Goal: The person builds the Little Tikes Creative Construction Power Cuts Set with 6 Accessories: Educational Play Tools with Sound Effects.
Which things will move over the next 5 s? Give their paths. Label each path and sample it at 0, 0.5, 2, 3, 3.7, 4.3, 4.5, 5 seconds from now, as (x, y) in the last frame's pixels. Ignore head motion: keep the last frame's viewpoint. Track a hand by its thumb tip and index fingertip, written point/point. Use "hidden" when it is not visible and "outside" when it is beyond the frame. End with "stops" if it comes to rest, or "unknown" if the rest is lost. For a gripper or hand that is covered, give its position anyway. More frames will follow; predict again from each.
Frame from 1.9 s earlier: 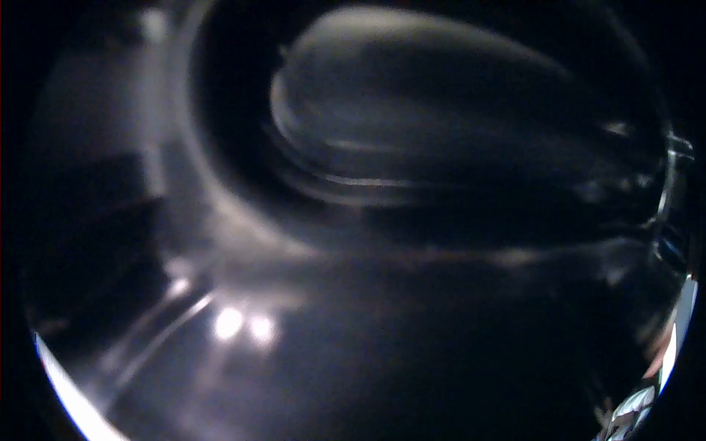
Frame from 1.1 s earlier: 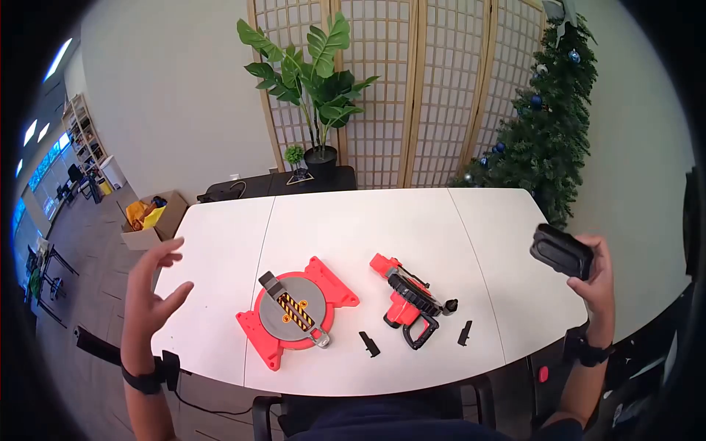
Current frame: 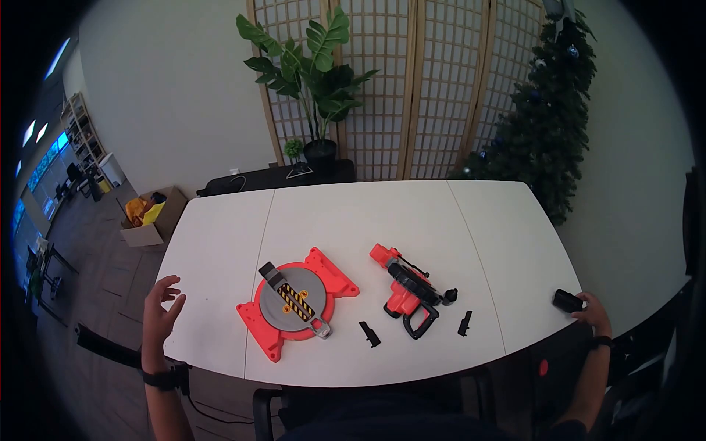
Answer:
black plastic camera cover: (568, 301) (570, 296) (569, 324) stops
orange toy saw base with gray turntable: (293, 299) (293, 299) (293, 299) (289, 309) (304, 290) (293, 306) (291, 314) (289, 321)
orange and black toy saw head: (407, 289) (407, 289) (407, 289) (406, 292) (417, 265) (406, 274) (404, 283) (397, 297)
left hand: (181, 295)/(176, 277) (190, 286)/(185, 267) (277, 308)/(270, 263) (273, 284)/(274, 277) (287, 263)/(287, 260) (270, 282)/(269, 280) (270, 290)/(268, 284) (263, 355)/(268, 305)
right hand: (573, 315)/(577, 295) (577, 307)/(576, 285) (441, 314)/(445, 279) (427, 298)/(419, 268) (439, 268)/(434, 248) (428, 275)/(428, 257) (427, 284)/(429, 260) (442, 348)/(446, 326)

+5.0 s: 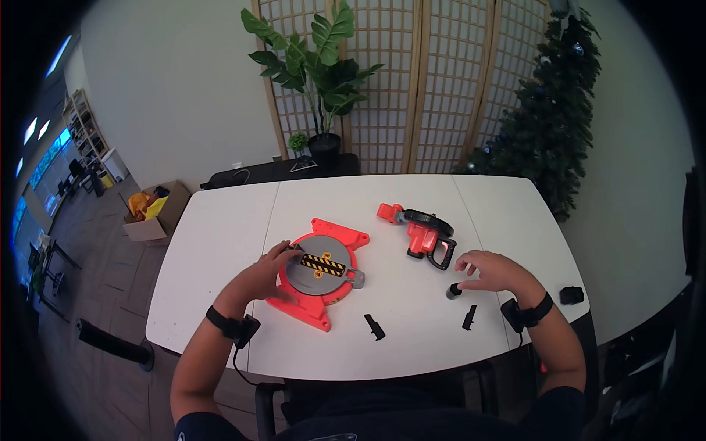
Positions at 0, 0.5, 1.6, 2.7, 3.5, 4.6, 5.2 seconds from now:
orange toy saw base with gray turntable: (319, 265) (318, 267) (330, 258) (328, 262) (343, 266) (344, 258) (345, 258)
small black cylindrical knob: (453, 291) (455, 293) (459, 267) (455, 253) stops
flat black plastic saw fence: (469, 318) (469, 318) (469, 318) (459, 324) (422, 264) (367, 221) (379, 234)
left hand: (292, 301)/(299, 250) (292, 316)/(301, 258) (309, 305)/(313, 250) (283, 290)/(314, 253) (300, 260)/(325, 255) (355, 227)/(352, 221) (338, 259)/(319, 215)
right hand: (461, 285)/(462, 266) (460, 302)/(451, 289) (467, 278)/(470, 264) (466, 323)/(462, 318) (427, 260)/(415, 248) (380, 221)/(377, 209) (388, 236)/(387, 234)

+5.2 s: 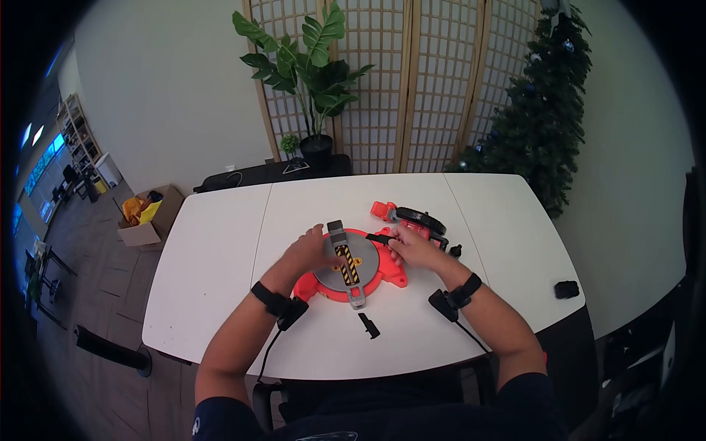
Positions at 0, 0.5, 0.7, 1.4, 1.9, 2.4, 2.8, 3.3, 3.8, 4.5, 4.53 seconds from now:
orange and black toy saw head: (414, 225) (414, 225) (414, 225) (410, 223) (408, 217) (398, 208) (395, 207) (394, 206) (379, 200) (374, 202) (374, 202)
flat black plastic saw fence: (379, 239) (375, 244) (373, 245) hidden hidden hidden hidden hidden hidden (386, 255) (386, 257)
left hand: (340, 265)/(319, 222) (335, 256)/(327, 219) (336, 255)/(329, 218) (336, 254)/(329, 218) (335, 254)/(329, 217) (336, 254)/(331, 216) stops
right hand: (388, 241)/(387, 239) (382, 241)/(382, 235) (383, 242)/(384, 234) (417, 226)/(426, 212) (432, 210)/(427, 204) (419, 196)/(412, 192) (403, 210)/(409, 201) (418, 200)/(414, 195) (405, 188)/(400, 185) (381, 276)/(385, 243) (383, 280)/(385, 246)

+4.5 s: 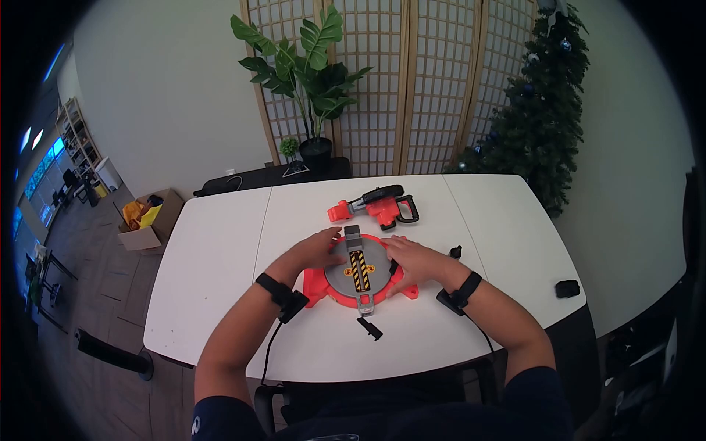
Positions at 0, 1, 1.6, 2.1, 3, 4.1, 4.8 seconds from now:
flat black plastic saw fence: (394, 266) (397, 262) (398, 263) (397, 262) (396, 264) (399, 255) (405, 236)
left hand: (344, 260)/(339, 226) (354, 239)/(353, 218) (357, 239)/(356, 221) (353, 248)/(356, 219) (346, 258)/(343, 222) (334, 294)/(335, 239) (336, 294)/(335, 241)
right hand: (390, 289)/(392, 253) (399, 284)/(395, 248) (398, 284)/(395, 251) (398, 284)/(395, 250) (397, 285)/(395, 252) (389, 274)/(398, 248) (407, 229)/(408, 241)

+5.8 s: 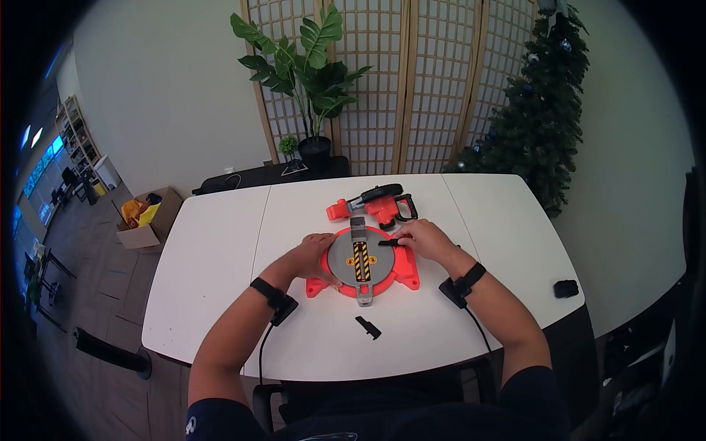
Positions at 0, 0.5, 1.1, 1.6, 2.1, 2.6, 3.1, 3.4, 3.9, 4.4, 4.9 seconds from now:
flat black plastic saw fence: (368, 327) (368, 327) (368, 327) (368, 327) (368, 327) (370, 327) (372, 325) (372, 274) (371, 253) (365, 238) (336, 232)
left hand: (333, 287)/(335, 234) (334, 287)/(336, 233) (334, 288)/(335, 233) (336, 288)/(335, 230) (357, 311)/(363, 300) (363, 327)/(375, 318) (364, 325)/(366, 317) (363, 280)/(364, 270) (364, 257)/(366, 250) (363, 240)/(365, 248) (334, 229)/(336, 231)
right hand: (400, 240)/(397, 235) (399, 243)/(397, 238) (399, 244)/(396, 240) (399, 246)/(396, 241) (406, 253)/(401, 236) (410, 257)/(407, 244) (405, 257)/(401, 245) (390, 263)/(388, 256) (377, 253)/(377, 246) (378, 251)/(377, 243) (390, 244)/(388, 233)

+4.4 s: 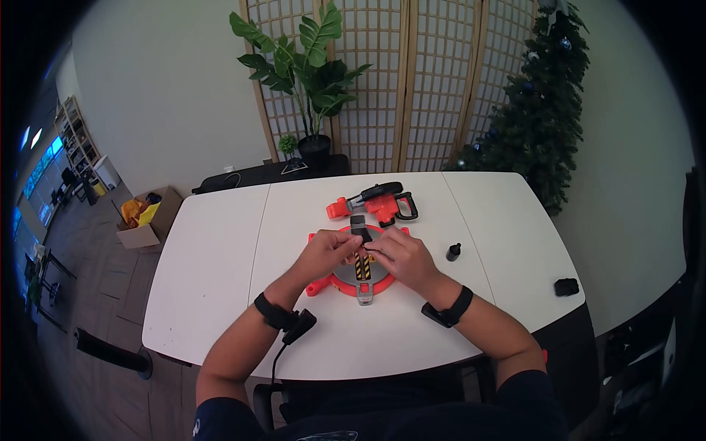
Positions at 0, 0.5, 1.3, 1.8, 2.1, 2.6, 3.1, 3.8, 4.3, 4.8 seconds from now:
flat black plastic saw fence: (362, 236) (333, 230) (331, 248) stops
left hand: (360, 238)/(363, 246) (331, 227)/(333, 229) (326, 243)/(324, 243) (325, 245)/(324, 243) (324, 246)/(321, 243) (325, 249)/(323, 246) (326, 252)/(323, 244) (325, 253)/(325, 246) (336, 269)/(333, 243) (333, 284)/(336, 241)
right hand: (375, 248)/(374, 241) (388, 242)/(386, 231) (400, 250)/(393, 239) (400, 249)/(393, 239) (399, 249)/(393, 239) (399, 249)/(394, 239) (399, 245)/(400, 239) (399, 246)/(401, 240) (402, 251)/(397, 236) (415, 207)/(419, 196)

